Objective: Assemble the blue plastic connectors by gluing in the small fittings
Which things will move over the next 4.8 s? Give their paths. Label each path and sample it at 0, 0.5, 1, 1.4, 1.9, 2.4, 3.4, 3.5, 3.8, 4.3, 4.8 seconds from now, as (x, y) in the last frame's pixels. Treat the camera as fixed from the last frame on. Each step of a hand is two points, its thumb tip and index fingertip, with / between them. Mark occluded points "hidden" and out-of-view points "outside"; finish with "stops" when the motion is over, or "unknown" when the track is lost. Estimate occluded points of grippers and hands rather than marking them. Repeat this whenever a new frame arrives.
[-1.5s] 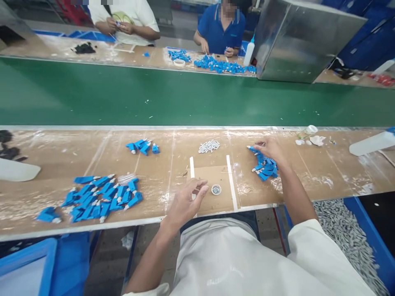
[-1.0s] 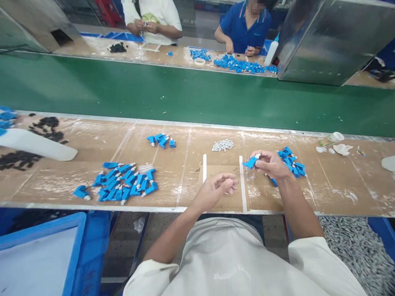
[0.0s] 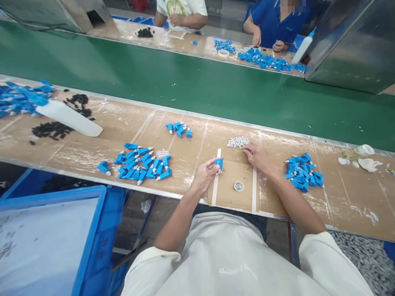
blue plastic connector: (219, 164) (219, 164) (217, 165) (216, 165) (215, 165) (218, 164) (237, 177) (239, 179) (240, 181) stops
thin wooden glue stick: hidden hidden (245, 157) (240, 180) (237, 183) (242, 183) (250, 178) (251, 179) (249, 182) (245, 186) (243, 183)
left hand: (221, 165)/(221, 160) (221, 167)/(221, 160) (219, 168)/(219, 160) (219, 167)/(217, 161) (219, 167)/(217, 161) (220, 167)/(220, 161) (237, 175)/(238, 175) (238, 177)/(240, 177) (239, 178)/(240, 180) stops
right hand: (245, 150)/(240, 152) (241, 150)/(240, 152) (247, 160)/(244, 159) (237, 182)/(236, 181) (237, 183)/(232, 187) (239, 181)/(237, 185) (257, 173)/(258, 175) (259, 173)/(259, 176) (256, 180)/(256, 180) (247, 188)/(245, 190) (248, 181)/(248, 181)

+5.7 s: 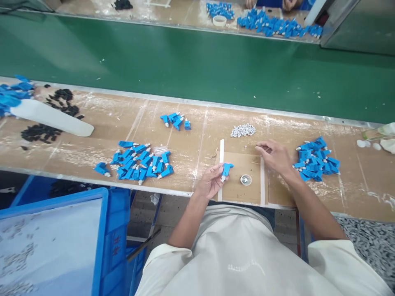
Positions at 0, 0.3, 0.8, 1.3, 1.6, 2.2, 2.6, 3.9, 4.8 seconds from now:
blue plastic connector: (227, 169) (227, 168) (225, 167) (232, 170) (238, 174) (240, 180) (240, 180) (237, 180) (203, 140)
left hand: (227, 169)/(228, 165) (226, 167)/(230, 164) (225, 166)/(227, 165) (230, 168)/(235, 164) (237, 169)/(237, 170) (240, 174)/(242, 177) (240, 174)/(242, 176) (238, 179)/(238, 169) (208, 144)/(207, 140)
right hand: (256, 148)/(253, 149) (249, 143)/(247, 147) (245, 147)/(246, 151) (245, 176)/(244, 175) (251, 178)/(248, 174) (246, 180)/(241, 182) (245, 180)/(241, 183) (254, 184)/(240, 177) (245, 192)/(234, 178)

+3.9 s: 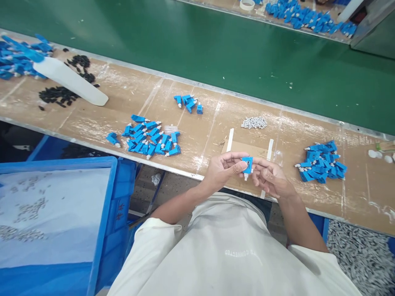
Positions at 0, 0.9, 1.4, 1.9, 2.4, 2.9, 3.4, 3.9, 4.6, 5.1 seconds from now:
blue plastic connector: (248, 165) (216, 125) (195, 112) stops
blue plastic connector: hidden hidden hidden hidden (334, 171) (289, 167) (279, 164) (252, 150) (237, 156) (238, 159)
thin wooden glue stick: hidden hidden hidden hidden hidden hidden hidden (267, 159) (255, 169) (255, 167)
left hand: (249, 164)/(248, 157) (220, 131)/(219, 127) (222, 147)/(219, 144) (244, 191)/(247, 183) (293, 188)/(297, 174) (285, 169)/(302, 165) (274, 164)/(277, 154) (255, 151)/(255, 145) (237, 155)/(240, 148) (239, 158)/(238, 153)
right hand: (263, 172)/(247, 166) (252, 180)/(241, 167) (291, 173)/(288, 170) unknown

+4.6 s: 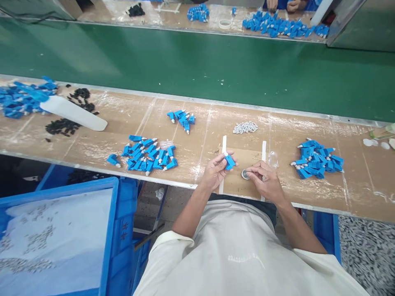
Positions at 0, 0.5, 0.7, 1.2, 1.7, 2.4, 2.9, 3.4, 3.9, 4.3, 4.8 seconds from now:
blue plastic connector: (230, 162) (231, 164) (231, 165) (237, 170) (245, 174) (244, 174) (243, 175) (239, 176) (233, 174) stops
thin wooden glue stick: (249, 172) (250, 170) (250, 170) (256, 168) (256, 168) (253, 167) (252, 168) (259, 169) (251, 170) (251, 137) hidden
left hand: (228, 160)/(232, 153) (231, 163)/(231, 158) (231, 163)/(230, 158) (238, 166)/(238, 163) (245, 169)/(246, 171) (244, 169)/(245, 170) (243, 169)/(245, 172) (239, 171)/(242, 172) (233, 169)/(236, 169) stops
right hand: (247, 171)/(243, 172) (250, 168)/(248, 171) (249, 169)/(248, 173) (260, 163)/(260, 166) (266, 166)/(264, 165) (259, 165)/(254, 166) (257, 168)/(252, 167) (271, 166)/(268, 164) (254, 169)/(248, 168) (254, 139)/(250, 139) (236, 132)/(236, 136)

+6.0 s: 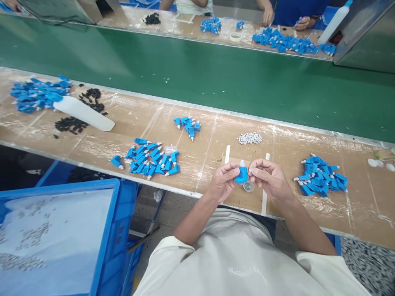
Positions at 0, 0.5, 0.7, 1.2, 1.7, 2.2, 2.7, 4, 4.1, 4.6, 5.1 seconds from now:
blue plastic connector: (242, 175) (242, 178) (243, 180) (243, 178) (243, 179) (244, 180) (242, 181) (201, 124) stops
left hand: (241, 170)/(240, 168) (243, 171)/(240, 174) (244, 172)/(240, 177) (242, 172)/(239, 175) (241, 171)/(241, 175) (241, 174)/(240, 171) (240, 176)/(240, 173) (213, 151)/(210, 145) (221, 161)/(219, 156) (217, 127)/(210, 128) (247, 164)/(248, 155)
right hand: (250, 169)/(249, 171) (247, 172)/(247, 174) (250, 174)/(249, 175) (251, 174)/(248, 177) (248, 173)/(248, 176) (246, 174)/(248, 176) (245, 176)/(246, 174) (276, 172)/(273, 170) (298, 168)/(298, 167) (345, 166)/(342, 165) unknown

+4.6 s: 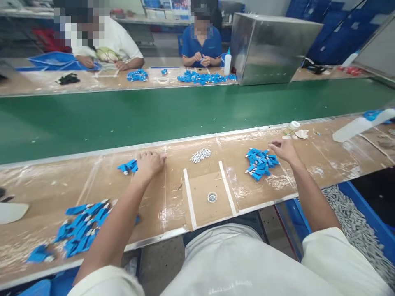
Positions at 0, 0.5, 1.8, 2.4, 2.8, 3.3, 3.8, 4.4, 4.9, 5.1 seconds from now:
blue plastic connector: hidden hidden (197, 196) (186, 194) (184, 191) (184, 193) (186, 194) (201, 198) stops
left hand: (164, 154)/(159, 157) (193, 176)/(193, 168) (195, 196)/(197, 191) (184, 190)/(185, 189) (182, 188)/(183, 186) (181, 190)/(183, 188) (183, 189)/(184, 189) (199, 192)/(203, 196) stops

